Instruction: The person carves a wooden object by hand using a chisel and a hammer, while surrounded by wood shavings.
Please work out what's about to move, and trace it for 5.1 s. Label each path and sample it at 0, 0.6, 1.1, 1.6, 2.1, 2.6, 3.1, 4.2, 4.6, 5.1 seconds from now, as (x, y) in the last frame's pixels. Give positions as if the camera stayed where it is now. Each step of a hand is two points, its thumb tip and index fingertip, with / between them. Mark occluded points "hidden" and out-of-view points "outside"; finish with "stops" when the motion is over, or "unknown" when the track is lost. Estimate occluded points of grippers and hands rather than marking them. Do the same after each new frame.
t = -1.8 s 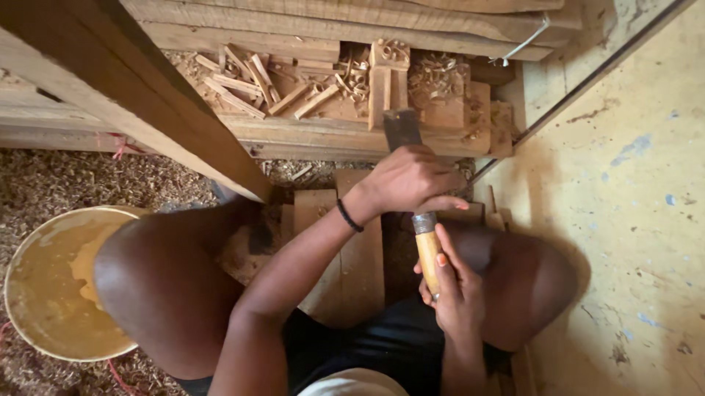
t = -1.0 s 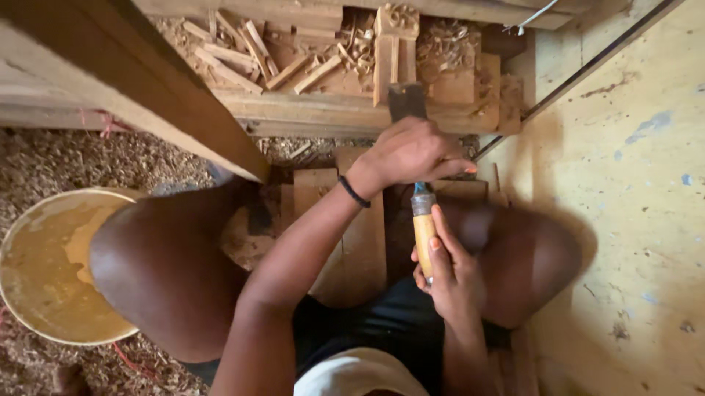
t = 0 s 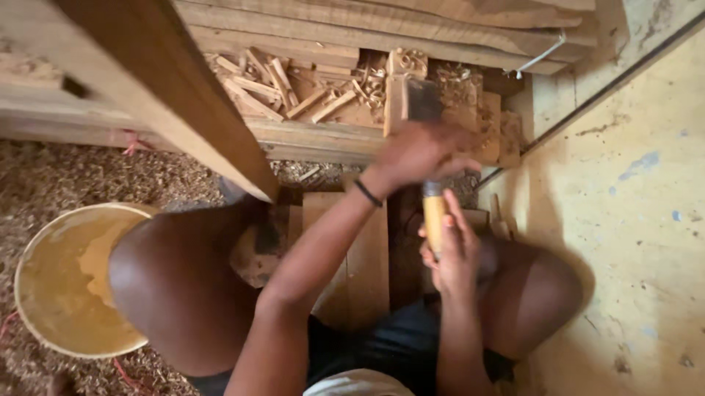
wide chisel with wooden handle: (430, 172) (483, 205) (465, 203) (473, 217) (468, 202) (471, 200) (460, 209) (452, 219) stops
small thin wooden stick: (409, 98) (409, 98) (409, 98) (409, 98) (422, 99) (427, 93) (421, 96) stops
left hand: (481, 170)/(477, 138) outside/(506, 346) outside (538, 264)/(512, 224) (427, 125)/(425, 97) (431, 122)/(434, 111) (500, 188)/(494, 137) (505, 210)/(482, 203) (505, 209)/(476, 202) (500, 204)/(477, 196)
right hand: (449, 218)/(449, 192) (495, 264)/(496, 233) (478, 251)/(479, 220) (472, 262)/(472, 244) (474, 254)/(480, 225) (474, 255)/(483, 225) (475, 267)/(476, 236) (475, 271)/(471, 242) stops

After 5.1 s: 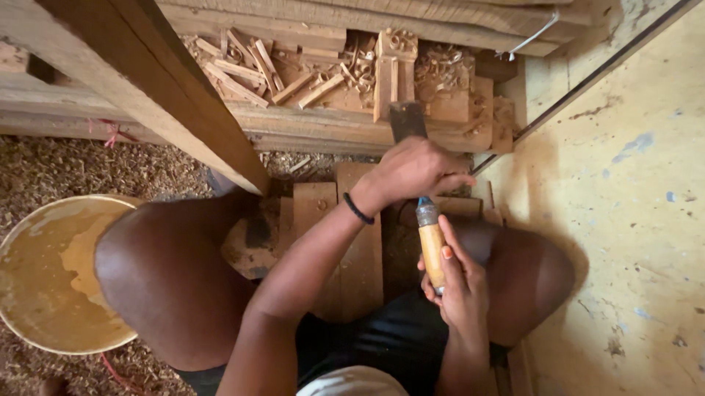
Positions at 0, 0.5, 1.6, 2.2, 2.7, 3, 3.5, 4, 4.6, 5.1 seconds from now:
wide chisel with wooden handle: (424, 198) (413, 187) (454, 155) (432, 179) (434, 181) (435, 183) (435, 184) (436, 186) (448, 196) (427, 196)
left hand: (471, 185)/(450, 178) (464, 175)/(436, 166) (434, 123)/(416, 99) (411, 104)/(402, 90) (408, 112)/(403, 83) (411, 107)/(407, 92) (412, 105)/(412, 90) (408, 104)/(408, 56) (487, 184)/(497, 111) (479, 200)/(457, 181)
right hand: (445, 248)/(441, 219) (422, 239)/(424, 207) (464, 210)/(464, 183) (433, 228)/(441, 201) (438, 230)/(444, 202) (438, 231)/(445, 204) (438, 232)/(445, 205) (444, 232)/(448, 206) (462, 247)/(462, 219) (444, 250)/(439, 221)

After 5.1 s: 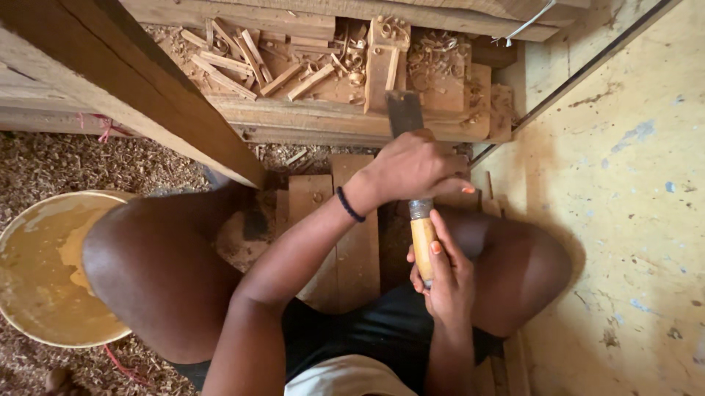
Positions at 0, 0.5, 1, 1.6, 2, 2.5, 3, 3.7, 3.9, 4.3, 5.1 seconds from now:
wide chisel with wooden handle: (418, 189) (414, 187) (413, 160) (432, 151) (446, 197) (432, 200) (425, 194) (417, 194) (415, 189) (411, 165) (444, 162)
left hand: (470, 193)/(448, 174) (466, 180)/(449, 173) (460, 154)/(439, 151) (490, 150)/(472, 140) (498, 202)/(470, 190) (488, 199)/(462, 188) (483, 190)/(449, 181) (476, 177)/(445, 172) (474, 167)/(444, 165) (464, 141)/(445, 138) (498, 162)/(465, 155)
right hand: (435, 243)/(431, 214) (426, 243)/(425, 214) (423, 212)/(422, 183) (451, 203)/(444, 175) (468, 252)/(458, 222) (459, 250)/(446, 222) (453, 244)/(440, 217) (427, 249)/(423, 218) (425, 245)/(419, 214) (416, 216)/(410, 190) (464, 216)/(462, 187)

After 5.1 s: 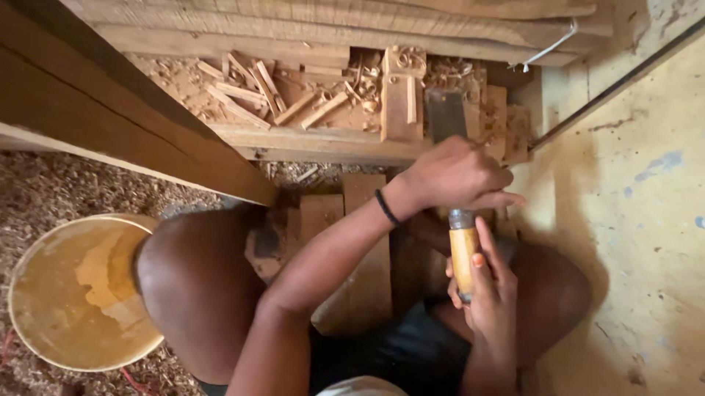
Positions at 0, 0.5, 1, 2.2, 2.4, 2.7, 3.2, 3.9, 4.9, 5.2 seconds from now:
wide chisel with wooden handle: (458, 196) (465, 223) (454, 218) (430, 175) (424, 177) (448, 176) (481, 190) (473, 192) (443, 230) (437, 226)
left hand: (516, 200)/(480, 189) (525, 219)/(489, 210) (514, 206)/(483, 198) (490, 149)/(463, 143) (477, 160)/(463, 147) (462, 172)/(443, 164) (425, 136)/(412, 109) (416, 127)/(415, 109) (496, 243)/(492, 205) (490, 229)/(462, 215)
right hand: (479, 254)/(477, 220) (496, 276)/(486, 242) (480, 270)/(474, 237) (438, 219)/(445, 184) (431, 224)/(437, 191) (465, 229)/(467, 196) (481, 244)/(493, 213) (476, 243)/(486, 213) (458, 286)/(463, 251) (453, 283)/(456, 248)

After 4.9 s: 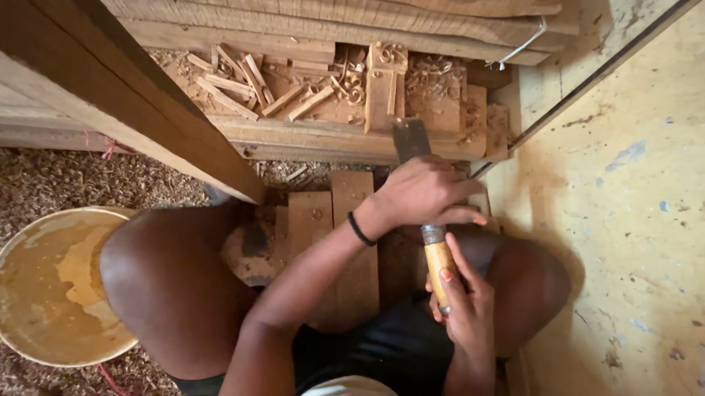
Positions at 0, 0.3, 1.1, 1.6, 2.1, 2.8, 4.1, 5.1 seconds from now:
wide chisel with wooden handle: (430, 216) (424, 212) (422, 209) (417, 199) (404, 166) (447, 205) (425, 215) (411, 212)
left hand: (479, 223)/(476, 189) (474, 211)/(448, 200) (469, 198)/(432, 190) (466, 186)/(427, 181) (462, 145)/(433, 142) (510, 201)/(479, 190) (479, 209)/(451, 204) (466, 194)/(437, 193)
right hand: (445, 270)/(450, 238) (440, 267)/(443, 235) (437, 263)/(441, 233) (431, 254)/(437, 223) (406, 216)/(418, 185) (470, 257)/(464, 223) (452, 266)/(446, 233) (426, 267)/(425, 236)

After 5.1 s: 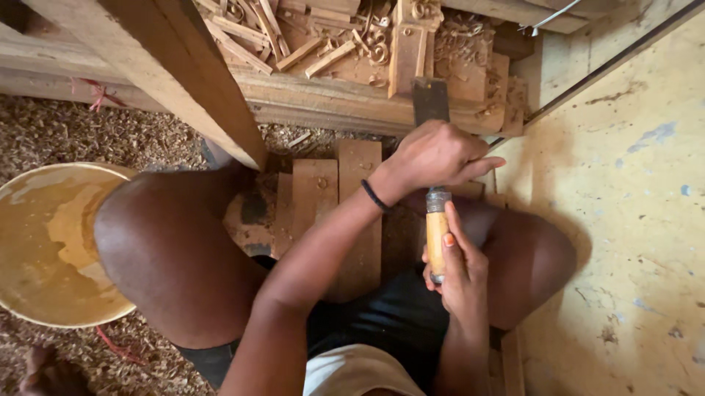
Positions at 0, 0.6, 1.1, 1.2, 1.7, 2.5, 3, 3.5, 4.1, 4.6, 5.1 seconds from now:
wide chisel with wooden handle: (435, 180) (434, 180) (435, 179) (438, 178) (420, 180) (416, 164) (437, 140) (468, 162) (460, 165) (461, 165) (474, 178)
left hand: (499, 164)/(465, 163) (501, 164)/(466, 162) (499, 149)/(470, 155) (502, 145)/(477, 151) (485, 157)/(454, 160) (478, 138)/(459, 141) (502, 114)/(481, 113) (515, 149)/(506, 136) (417, 94)/(415, 62) (415, 91)/(402, 62) (411, 84)/(400, 35)
right hand: (448, 237)/(446, 206) (451, 234)/(448, 204) (448, 234)/(447, 205) (455, 230)/(453, 201) (422, 236)/(427, 204) (414, 225)/(424, 191) (441, 185)/(447, 156) (475, 223)/(487, 191) (457, 213)/(462, 190) (459, 214)/(463, 191) (473, 231)/(485, 204)

